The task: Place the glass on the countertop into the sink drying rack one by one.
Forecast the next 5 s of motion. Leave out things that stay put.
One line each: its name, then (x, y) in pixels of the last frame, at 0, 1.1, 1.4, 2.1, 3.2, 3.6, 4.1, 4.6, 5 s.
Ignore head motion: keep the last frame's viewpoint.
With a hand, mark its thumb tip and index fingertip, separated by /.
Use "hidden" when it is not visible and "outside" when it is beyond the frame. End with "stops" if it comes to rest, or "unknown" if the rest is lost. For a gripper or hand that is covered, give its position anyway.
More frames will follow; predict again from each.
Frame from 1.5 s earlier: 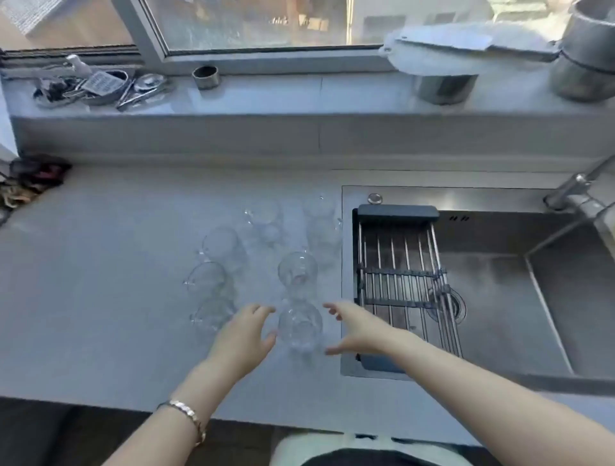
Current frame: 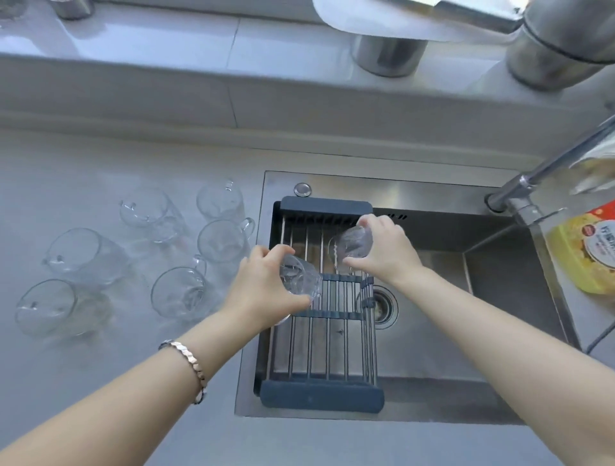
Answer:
clear glass mug: (352, 248) (345, 240) stops
clear glass mug: (298, 281) (300, 244) (296, 247) (303, 237) stops
clear glass mug: (225, 245) (225, 245) (225, 245) (226, 246) (342, 271) (350, 270) stops
clear glass mug: (184, 293) (184, 293) (186, 291) (189, 287) (244, 302) (301, 302) (301, 277) (302, 269) (302, 269)
left hand: (310, 292)/(297, 245) (250, 250)/(254, 240) (209, 257)/(217, 247) (208, 306)/(183, 260) (259, 324)/(243, 270) (296, 285)/(279, 272) (231, 297)/(234, 294) (189, 245)/(182, 219) (160, 231)/(140, 179)
right hand: (344, 257)/(357, 225) (314, 254)/(298, 220) (308, 248)/(296, 221) (209, 270)/(240, 237) (329, 283)/(342, 251) (291, 334)/(309, 276) (291, 292)/(314, 262) (271, 253)/(279, 220) (205, 225)/(233, 196)

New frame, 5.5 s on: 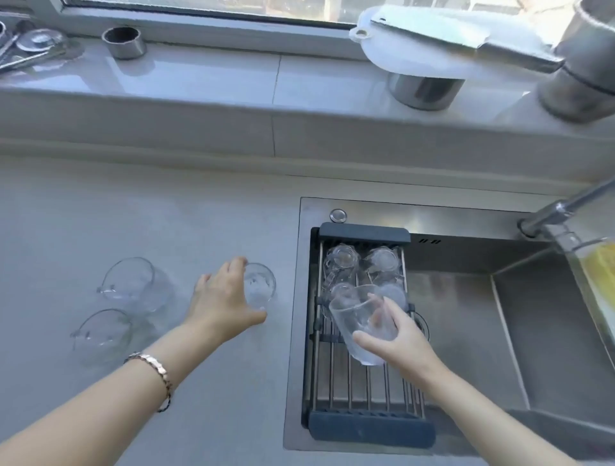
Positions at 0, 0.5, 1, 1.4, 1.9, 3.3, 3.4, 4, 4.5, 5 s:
clear glass mug: (365, 324) (363, 343) (342, 333) stops
clear glass mug: (255, 286) (299, 355) (302, 356) (392, 364) (393, 339) (388, 336) stops
clear glass mug: (135, 284) (135, 284) (135, 284) (135, 284) (135, 284) (253, 330) (302, 359) (355, 386) (340, 382) (339, 382)
clear glass mug: (111, 336) (111, 336) (111, 336) (111, 336) (111, 336) (135, 341) (168, 343) (282, 380) (275, 397) (418, 408)
left hand: (266, 308)/(247, 261) (313, 377)/(289, 318) (322, 382)/(286, 322) (368, 349)/(349, 339) (301, 369)/(302, 363) (150, 359)/(122, 310) (183, 363)/(156, 309) (300, 406)/(271, 336) (296, 423)/(261, 353) (403, 381)/(370, 372)
right hand: (348, 334)/(363, 290) (349, 353)/(378, 323) (341, 388)/(350, 328) (388, 396)/(400, 342) (371, 341)/(404, 328) (221, 350)/(239, 306) (277, 365)/(293, 325) (371, 421)/(360, 367) (339, 409)/(347, 352) (410, 443)/(421, 379)

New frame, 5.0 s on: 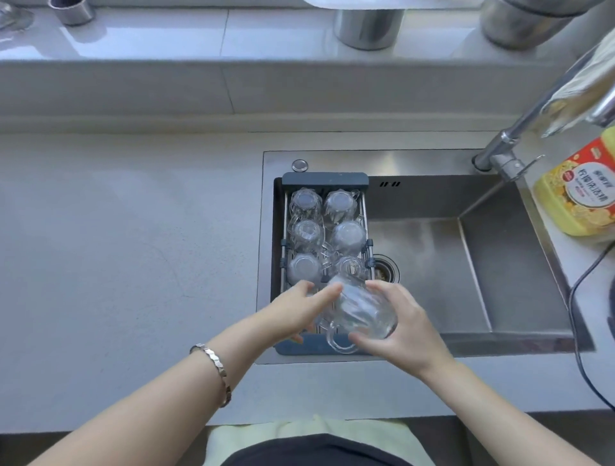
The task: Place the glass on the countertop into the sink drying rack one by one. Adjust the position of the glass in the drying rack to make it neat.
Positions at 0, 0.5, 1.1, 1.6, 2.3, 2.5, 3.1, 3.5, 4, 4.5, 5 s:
clear glass mug: (306, 205) (306, 205) (306, 205) (306, 205) (308, 202) (308, 185) (305, 201) stops
clear glass mug: (347, 237) (347, 237) (347, 237) (347, 237) (347, 237) (347, 237) (347, 237) (347, 237) (347, 233) (352, 225) (352, 225)
clear glass mug: (359, 309) (349, 296) (350, 303) stops
left hand: (341, 284)/(322, 289) (284, 307)/(283, 306) (285, 305)/(283, 297) (286, 228)/(294, 215) (300, 196)/(321, 193) (297, 184)/(316, 164) (321, 192)/(290, 186) (305, 206)/(313, 184) (312, 231)/(328, 213) (294, 237)/(314, 226) (312, 236)/(306, 212)
right hand: (348, 332)/(360, 285) (333, 300)/(358, 281) (334, 305)/(358, 286) (345, 223)/(345, 210) (334, 214)/(335, 188) (336, 214)/(336, 188) (336, 214)/(335, 187) (333, 211)/(332, 185) (344, 214)/(357, 200) (340, 231)/(359, 208) (341, 233)/(359, 207)

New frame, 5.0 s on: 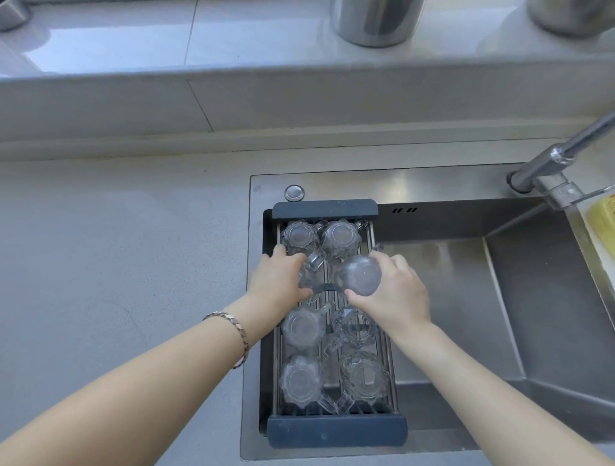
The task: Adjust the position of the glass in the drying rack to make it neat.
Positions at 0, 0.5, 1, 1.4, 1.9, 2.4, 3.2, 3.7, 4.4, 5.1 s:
clear glass mug: (359, 275) (342, 277) stops
clear glass mug: (303, 327) (303, 327) (303, 327) (303, 324) (307, 330) (307, 345) (302, 327) stops
clear glass mug: (355, 325) (355, 325) (355, 325) (350, 324) (387, 330) (345, 363) (352, 323) (347, 322) (348, 328) (348, 328)
left hand: (310, 289)/(303, 255) (309, 291)/(306, 254) (307, 302)/(302, 268) (303, 344)/(307, 302) (337, 341)/(334, 292) (339, 405)/(323, 291) (295, 341)/(304, 308) (275, 379)/(294, 340) (288, 386)/(322, 369) (294, 396)/(317, 367)
right hand: (346, 288)/(368, 251) (331, 297)/(350, 251) (350, 283)/(375, 254) (346, 344)/(351, 296) (366, 335)/(400, 309) (332, 419)/(320, 325) (360, 340)/(350, 288) (340, 344)/(344, 301) (382, 389)/(353, 379) (382, 383)/(344, 357)

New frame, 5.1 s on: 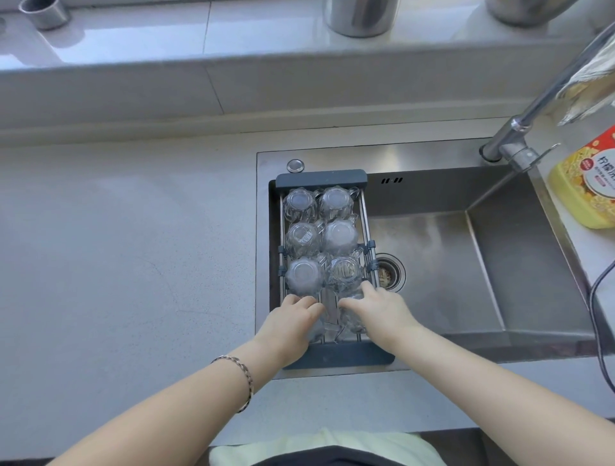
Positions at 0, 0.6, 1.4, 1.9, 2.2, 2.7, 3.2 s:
clear glass mug: (355, 315) (395, 322) (346, 317) (349, 316) (343, 314) (351, 318) (346, 315)
left hand: (299, 327)/(318, 306) (317, 325)/(309, 298) (307, 334)/(310, 289) (308, 332)/(310, 286) stops
right hand: (373, 311)/(341, 295) (390, 344)/(381, 297) (374, 350)/(361, 350) (337, 336)/(365, 300) (327, 328)/(350, 294) (375, 320)/(336, 301) (336, 328)/(357, 298)

